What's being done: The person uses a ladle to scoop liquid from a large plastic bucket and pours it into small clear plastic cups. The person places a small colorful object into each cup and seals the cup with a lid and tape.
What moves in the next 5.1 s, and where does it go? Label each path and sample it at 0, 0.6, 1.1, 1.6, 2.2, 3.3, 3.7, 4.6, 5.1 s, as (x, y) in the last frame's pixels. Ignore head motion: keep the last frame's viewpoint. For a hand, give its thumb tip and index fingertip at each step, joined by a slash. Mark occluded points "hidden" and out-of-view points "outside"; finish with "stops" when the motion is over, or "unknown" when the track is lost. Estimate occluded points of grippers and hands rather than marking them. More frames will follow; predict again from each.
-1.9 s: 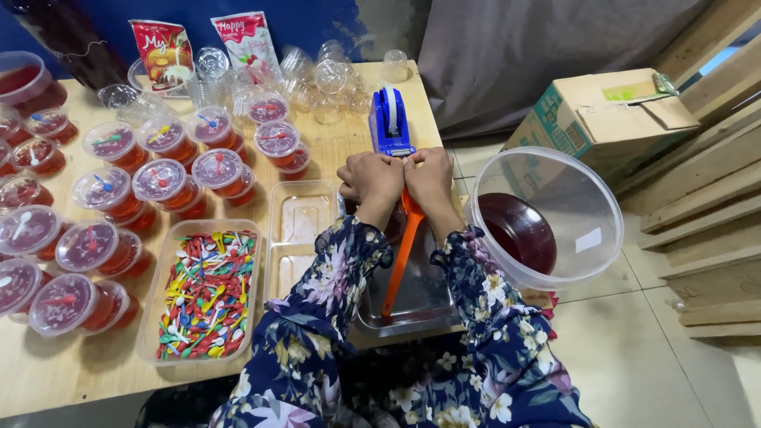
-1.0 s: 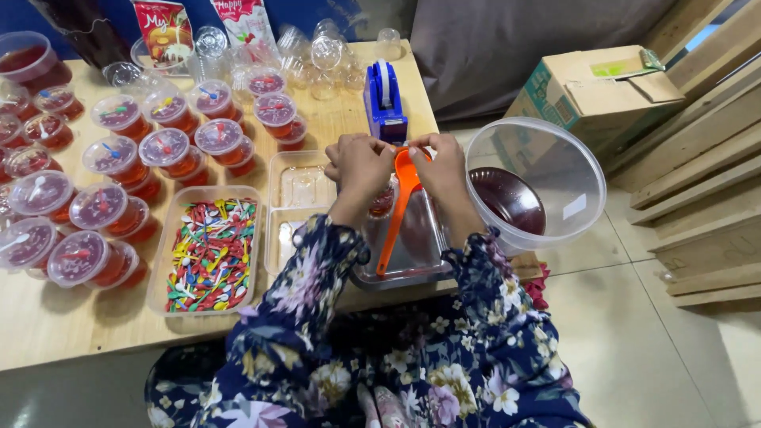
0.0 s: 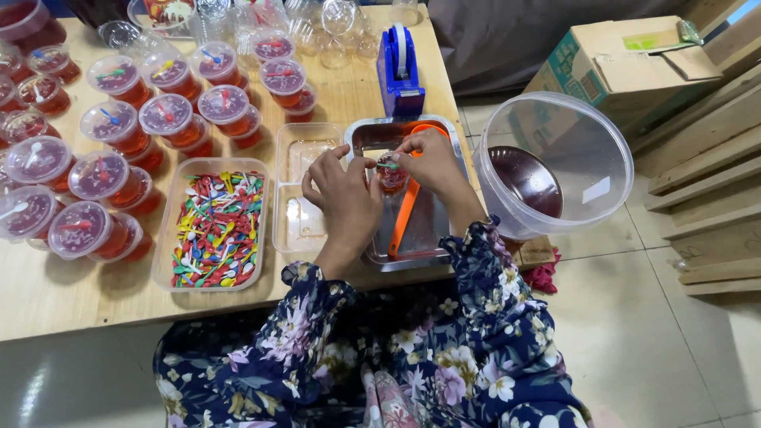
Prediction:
left hand: (375, 178)/(372, 170) (384, 185)/(388, 172) (379, 186)/(387, 175) (386, 188)/(386, 175) stops

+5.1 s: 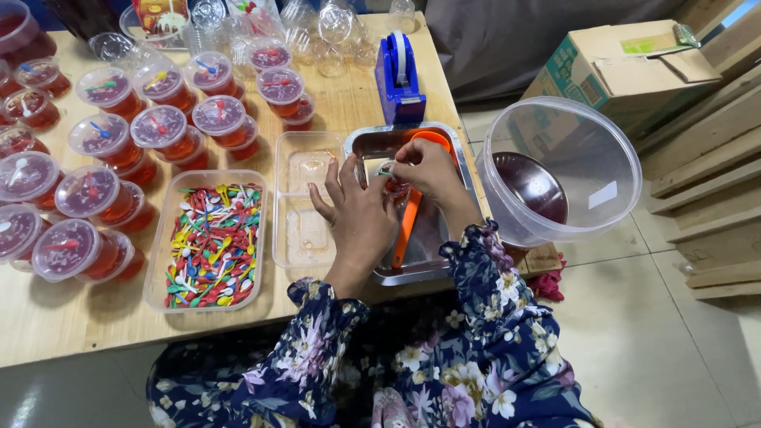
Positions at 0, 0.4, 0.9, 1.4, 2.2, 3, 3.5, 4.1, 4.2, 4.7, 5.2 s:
small lidded cup of red liquid with green spoon: (391, 177) (392, 178) (391, 177) (392, 178) (392, 179) (340, 52) (329, 74) (330, 90) stops
small clear plastic cup with hinged lid: hidden hidden hidden hidden hidden (333, 11) (333, 11) (333, 11) (333, 11) (337, 5) outside
left hand: (391, 202)/(387, 184) (390, 202)/(385, 184) (392, 203)/(387, 184) (390, 202)/(383, 183) (380, 198)/(373, 194) (357, 95)/(334, 78) (322, 77)/(325, 82) (333, 27)/(346, 33) outside/(328, 8) outside/(321, 7) outside
right hand: (388, 169)/(394, 161) (393, 167)/(395, 160) (389, 169)/(393, 163) (389, 171)/(393, 163) (401, 168)/(398, 159) (370, 56)/(357, 49) (349, 78)/(344, 73) (353, 43)/(352, 37) (364, 20)/(355, 16) (358, 30)/outside outside

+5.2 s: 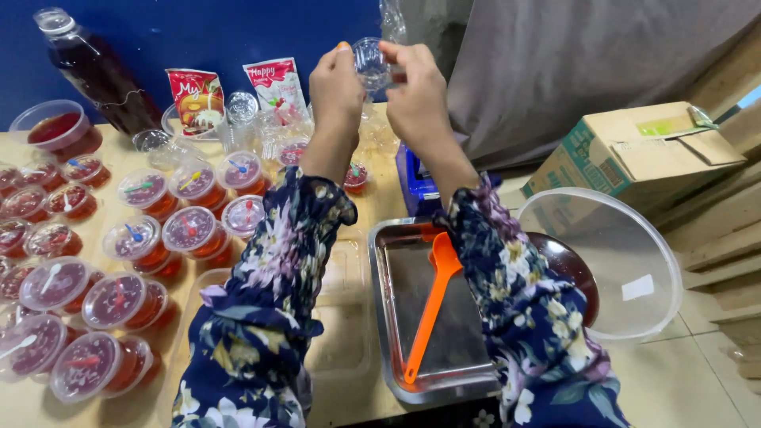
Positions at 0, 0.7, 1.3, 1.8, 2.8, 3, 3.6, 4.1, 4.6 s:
orange plastic ladle: (434, 300) (434, 300) (434, 300) (434, 300) (541, 288) (636, 267) (565, 273) (560, 276) (558, 278)
small clear plastic cup with hinged lid: (371, 64) (447, 321) (439, 381) (406, 378) (392, 353) (395, 350) (420, 344) stops
left hand: (344, 50)/(353, 46) (450, 357)/(446, 324) (465, 427)/(441, 352) (435, 424)/(410, 338) (425, 387)/(387, 308) (426, 385)/(390, 310) (450, 366)/(414, 304) stops
right hand: (402, 90)/(380, 42) (450, 315)/(460, 298) (471, 371)/(458, 327) (443, 353)/(438, 326) (545, 298)/(554, 302) (659, 276)/(664, 273) (581, 265)/(575, 263) (582, 262)/(575, 264) (559, 274)/(563, 265)

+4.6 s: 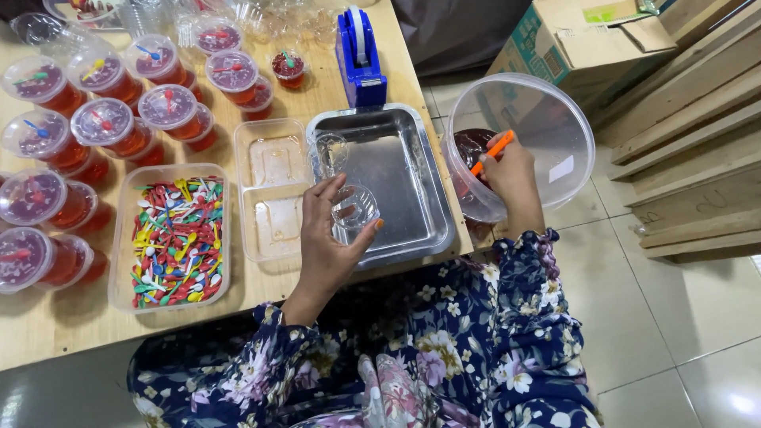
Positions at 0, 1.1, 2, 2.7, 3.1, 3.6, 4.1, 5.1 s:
orange plastic ladle: (484, 162) (472, 139) (477, 141) (474, 147) (477, 137) (474, 146) (475, 139) (482, 134)
small clear plastic cup with hinged lid: (353, 208) (351, 195) (350, 195) (349, 195) (349, 192) (337, 145) (343, 150) (344, 148)
left hand: (381, 223)/(342, 174) (380, 208)/(340, 161) (379, 206)/(339, 159) (380, 207)/(338, 159) (380, 205)/(337, 158) (370, 150)/(325, 111) (373, 154)/(331, 115) (373, 155)/(331, 115)
right hand: (484, 157)/(487, 149) (469, 143)/(470, 144) (473, 137)/(473, 138) (469, 152)/(477, 149) (474, 131)/(479, 134) (471, 148)/(474, 146) (474, 134)/(477, 136) (483, 126)/(486, 128)

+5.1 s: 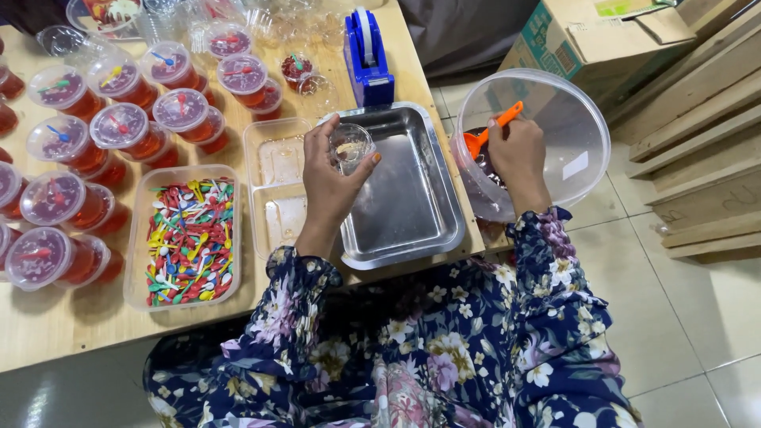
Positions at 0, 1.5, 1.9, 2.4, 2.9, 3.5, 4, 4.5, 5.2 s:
orange plastic ladle: (489, 132) (490, 132) (523, 119) (544, 119) (527, 91) (399, 139) (541, 95) (487, 149) (495, 138)
right hand: (490, 125)/(494, 126) (492, 122)/(494, 126) (540, 105)/(535, 104) (577, 105)/(568, 105) (564, 76)/(556, 78) (403, 143)/(402, 140) (567, 88)/(557, 93) (496, 136)/(500, 136) (496, 133)/(498, 133)

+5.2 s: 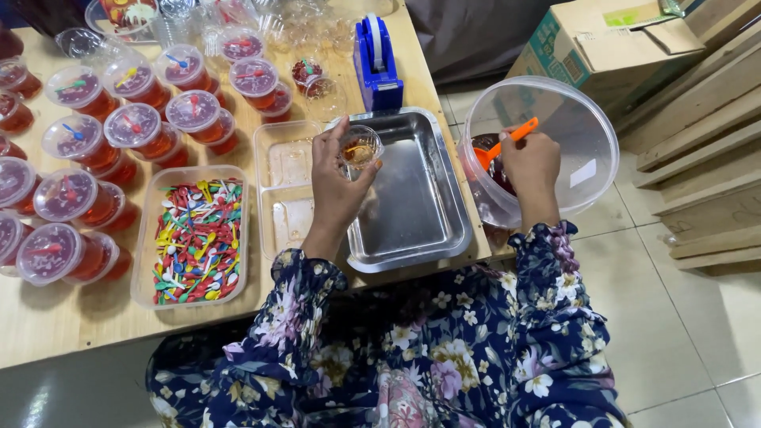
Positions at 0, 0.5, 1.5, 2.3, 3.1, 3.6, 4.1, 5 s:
orange plastic ladle: (502, 144) (516, 134) (564, 130) (446, 117) (556, 107) (492, 142) stops
right hand: (503, 138)/(505, 139) (522, 120)/(520, 126) (606, 122)/(586, 127) (473, 101)/(463, 102) (580, 92)/(573, 96) (490, 132)/(496, 137) (487, 139)/(498, 152) (488, 143)/(498, 156)

